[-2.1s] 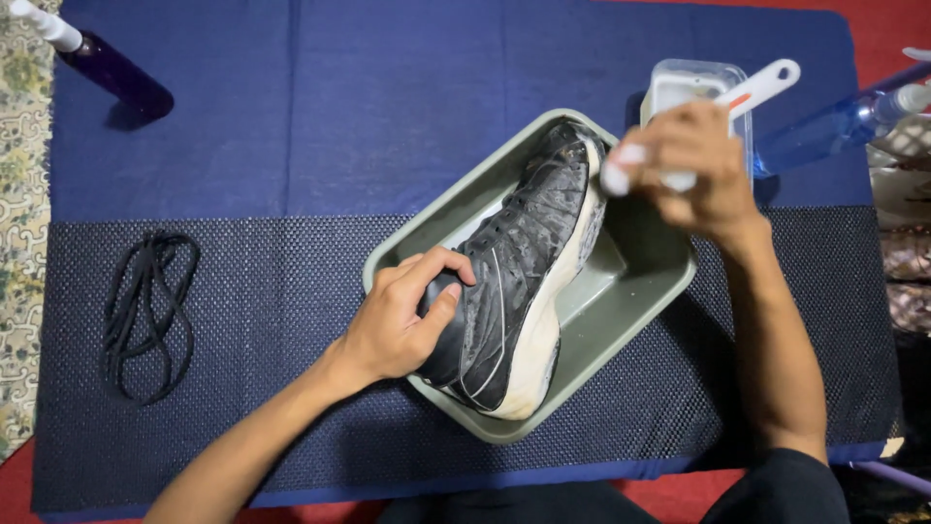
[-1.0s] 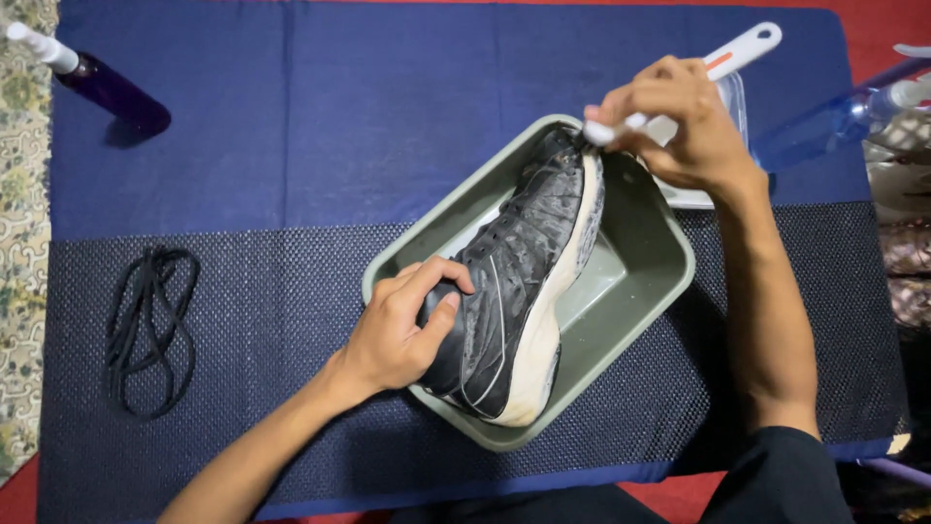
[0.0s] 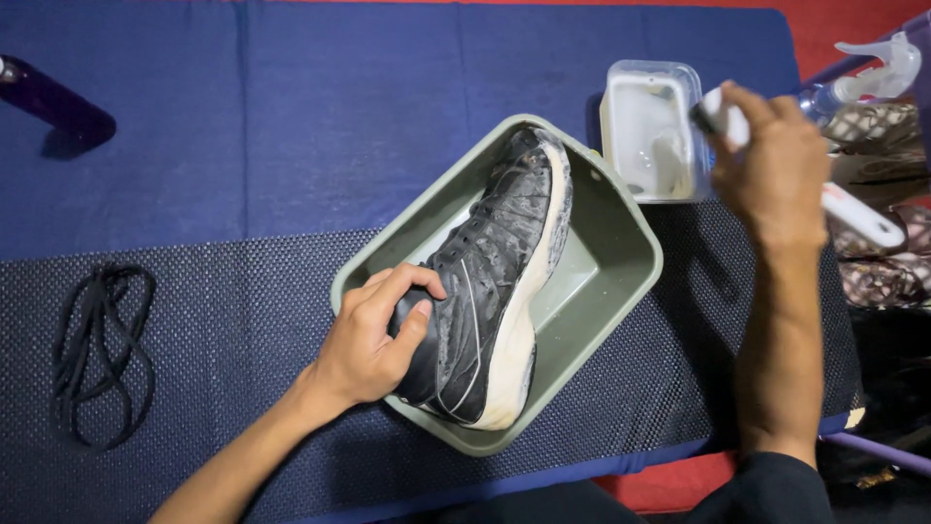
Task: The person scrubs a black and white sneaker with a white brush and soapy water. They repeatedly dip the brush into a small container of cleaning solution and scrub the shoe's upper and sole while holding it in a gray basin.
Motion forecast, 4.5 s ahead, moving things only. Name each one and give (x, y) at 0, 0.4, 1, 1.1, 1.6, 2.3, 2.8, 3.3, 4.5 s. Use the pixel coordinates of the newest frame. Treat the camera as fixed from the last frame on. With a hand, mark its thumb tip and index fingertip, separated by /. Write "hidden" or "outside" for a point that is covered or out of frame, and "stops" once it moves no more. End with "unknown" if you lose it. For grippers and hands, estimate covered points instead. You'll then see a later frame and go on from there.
white long-handled brush: (797, 175) (760, 156) (664, 115) (652, 107) (661, 95) (665, 89) (668, 82) (665, 86) (643, 81)
right hand: (706, 131)/(725, 90) (692, 124)/(704, 84) (578, 131)/(557, 114) (570, 128)/(549, 102) (576, 123)/(568, 120) (587, 147)/(582, 140) (587, 136)/(587, 134) (584, 139)/(586, 130) (560, 128)/(565, 130)

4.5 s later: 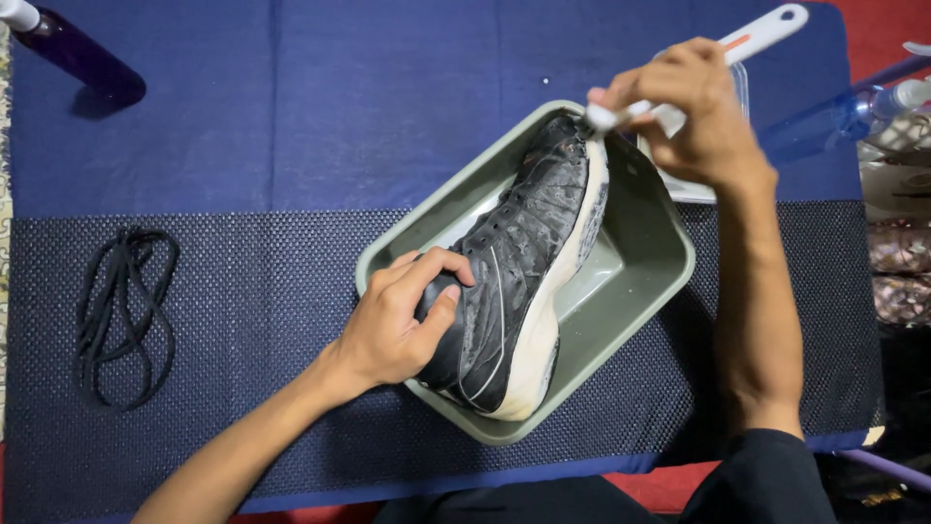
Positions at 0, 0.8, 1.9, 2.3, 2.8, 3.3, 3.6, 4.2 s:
white long-handled brush: (695, 68) (703, 69) (720, 82) (733, 111) (717, 137) (721, 151) (717, 169) (682, 215)
right hand: (600, 115)/(606, 117) (609, 112)/(611, 114) (642, 134)/(630, 138) (633, 153)/(654, 171) (632, 174)/(619, 188) (632, 205)/(613, 220) (598, 242)/(618, 258) (577, 290)/(575, 301)

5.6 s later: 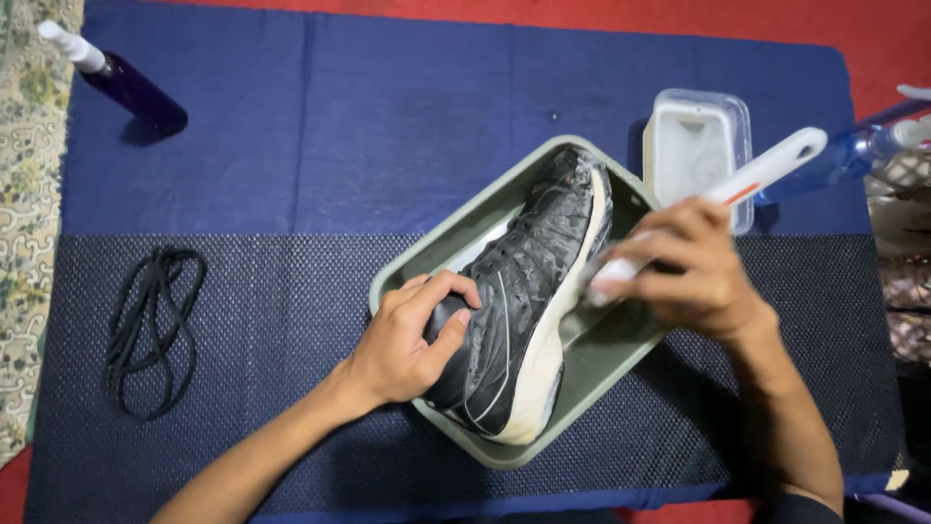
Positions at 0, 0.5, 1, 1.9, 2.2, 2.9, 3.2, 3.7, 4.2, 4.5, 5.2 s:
white long-handled brush: (707, 213) (698, 221) (694, 233) (713, 206) (705, 217) (712, 200) (717, 193) (718, 180) (716, 174) (710, 168) (694, 131)
right hand: (621, 274)/(608, 293) (609, 287)/(611, 303) (601, 299)/(599, 318) (631, 261)/(611, 275) (618, 279)/(609, 303) (638, 253)/(612, 277) (647, 236)/(622, 253) (647, 234)/(619, 236) (646, 216)/(622, 218) (662, 211)/(636, 227) (634, 162)/(633, 162)

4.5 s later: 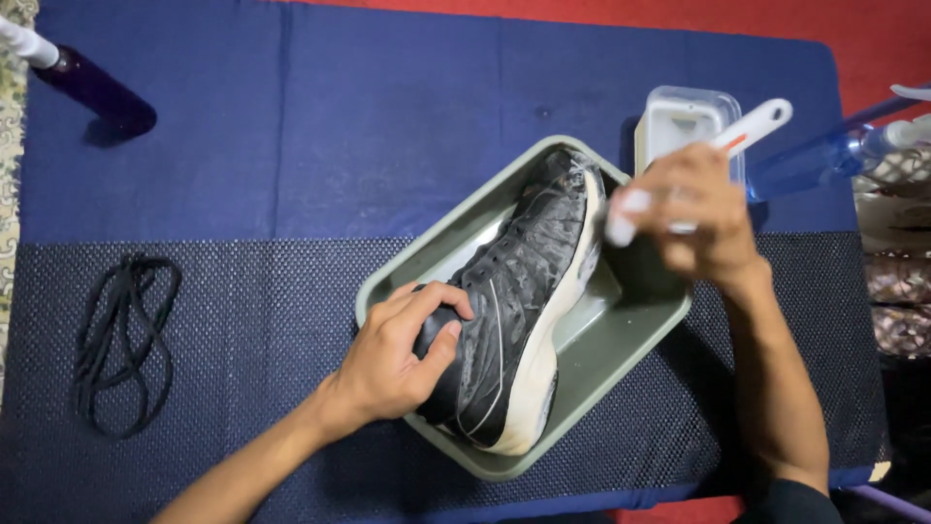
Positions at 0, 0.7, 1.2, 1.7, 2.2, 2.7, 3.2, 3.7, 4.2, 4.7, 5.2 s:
white long-handled brush: (698, 166) (681, 128) (663, 113) (830, 55) (719, 162) (699, 171) (690, 128) (679, 111) (690, 120) (700, 186) (694, 236)
right hand: (651, 210)/(624, 226) (622, 159)/(620, 159) (601, 160)/(596, 134) (783, 81)/(828, 52) (642, 197)/(652, 201) (632, 203)/(619, 207) (618, 168)/(617, 163) (596, 140)/(614, 160) (621, 185)/(608, 178) (625, 245)/(619, 257) (596, 296)/(595, 300)

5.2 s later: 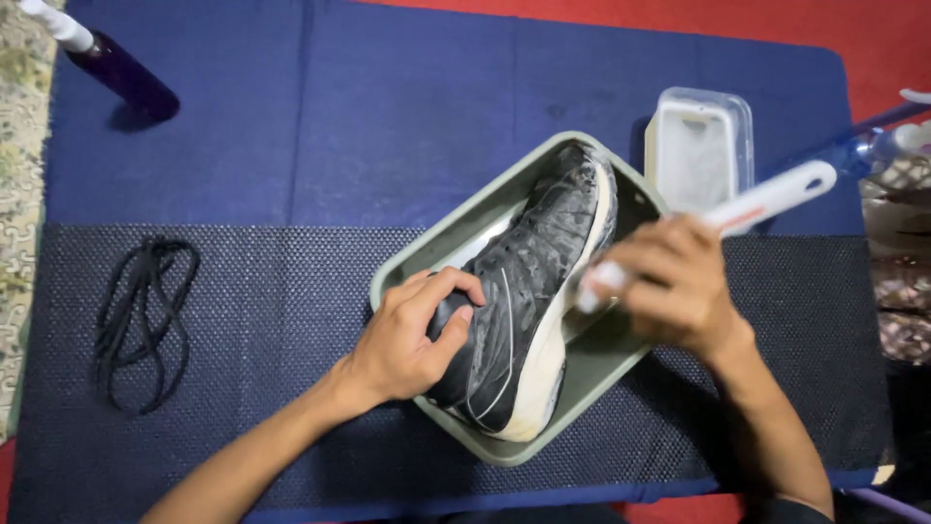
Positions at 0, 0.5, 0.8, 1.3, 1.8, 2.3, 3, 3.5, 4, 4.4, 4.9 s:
white long-handled brush: (706, 230) (701, 236) (668, 270) (630, 315) (624, 330) (633, 361) (649, 352) (655, 320) (643, 308) (632, 349) (648, 326)
right hand: (607, 287)/(605, 293) (597, 296)/(604, 312) (587, 334)/(558, 340) (565, 390)/(531, 401) (542, 419)/(535, 431) (537, 459)/(524, 452) (551, 444)/(532, 437) (550, 393)/(538, 400) (544, 386)/(531, 385) (555, 458)/(531, 438) (569, 422)/(548, 417)

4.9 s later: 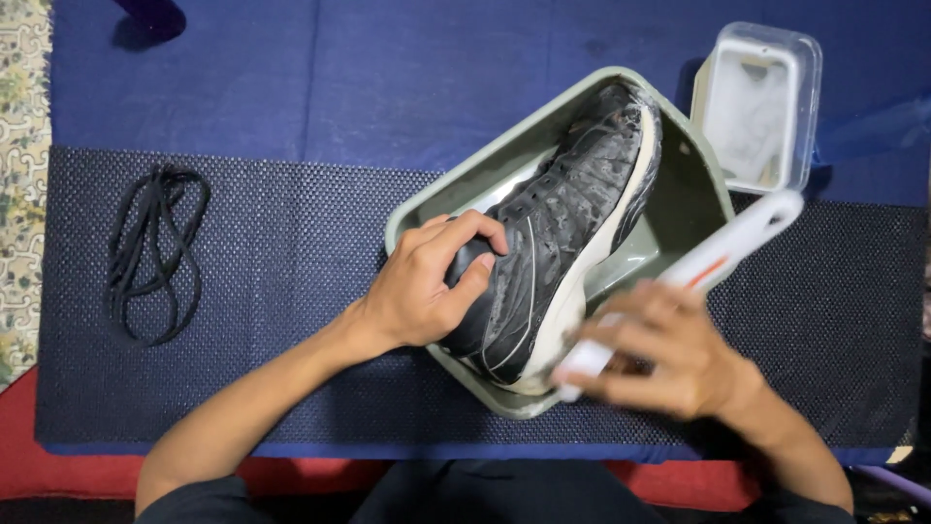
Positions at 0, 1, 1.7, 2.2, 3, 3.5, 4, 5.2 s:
white long-handled brush: (682, 285) (689, 239) (783, 184) (782, 141) (771, 106) (775, 66) (767, 60) (764, 54)
right hand: (586, 380)/(564, 373) (637, 341)/(590, 310) (680, 251)/(648, 238) (682, 178)/(659, 194) (669, 166)/(647, 170) (675, 138)/(659, 131) (680, 113)/(682, 117) (676, 84)/(667, 79)

